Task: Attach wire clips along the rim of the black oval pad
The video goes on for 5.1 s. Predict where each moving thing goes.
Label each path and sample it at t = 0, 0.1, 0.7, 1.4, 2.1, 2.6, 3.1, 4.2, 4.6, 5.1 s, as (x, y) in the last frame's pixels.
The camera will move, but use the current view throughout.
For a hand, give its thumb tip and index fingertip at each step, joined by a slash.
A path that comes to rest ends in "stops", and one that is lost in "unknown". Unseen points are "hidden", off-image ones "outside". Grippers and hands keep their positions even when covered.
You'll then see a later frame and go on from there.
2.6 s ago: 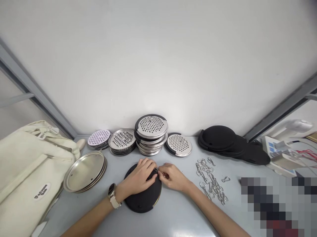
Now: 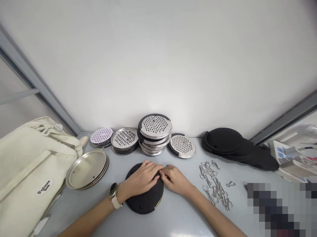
left hand: (158, 176)/(165, 170) (158, 176)/(165, 171) (158, 176)/(166, 171) (157, 175)/(166, 168) (157, 176)/(166, 170) (158, 176)/(166, 169) (158, 176)/(166, 169) (157, 175)/(158, 171) (158, 177)/(162, 174) (159, 176)/(160, 175)

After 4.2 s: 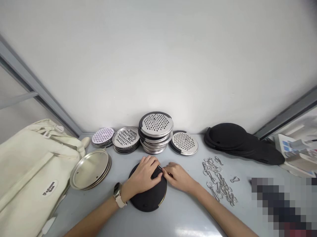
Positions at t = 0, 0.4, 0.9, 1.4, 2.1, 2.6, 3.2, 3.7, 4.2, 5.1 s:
left hand: (159, 173)/(161, 169) (161, 174)/(165, 172) (162, 173)/(163, 172) (159, 167)/(160, 171) (158, 166)/(160, 171) (159, 167)/(161, 171) (162, 176)/(166, 167) (160, 174)/(166, 163) stops

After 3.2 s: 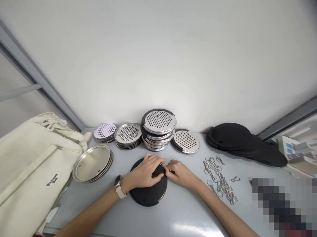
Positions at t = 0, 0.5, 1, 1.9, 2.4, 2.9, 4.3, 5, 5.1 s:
right hand: (165, 168)/(170, 178) (165, 168)/(170, 177) (165, 168)/(170, 177) (165, 168)/(170, 176) (165, 168)/(170, 177) (165, 168)/(170, 177) (166, 167)/(167, 173) (166, 167)/(166, 170) (166, 169)/(166, 168)

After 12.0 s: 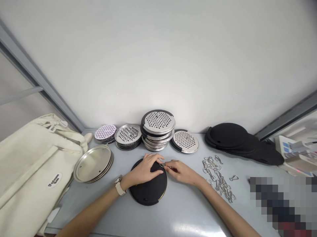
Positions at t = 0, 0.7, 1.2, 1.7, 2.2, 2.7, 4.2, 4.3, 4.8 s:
left hand: (162, 172)/(165, 160) (162, 172)/(165, 162) (162, 172)/(164, 164) (161, 171)/(165, 162) (161, 172)/(164, 163) (162, 172)/(164, 164) (161, 171)/(162, 166) stops
right hand: (166, 168)/(172, 175) (168, 170)/(172, 175) (168, 170)/(170, 173) (167, 170)/(171, 173) (168, 171)/(172, 174) (165, 167)/(168, 171) stops

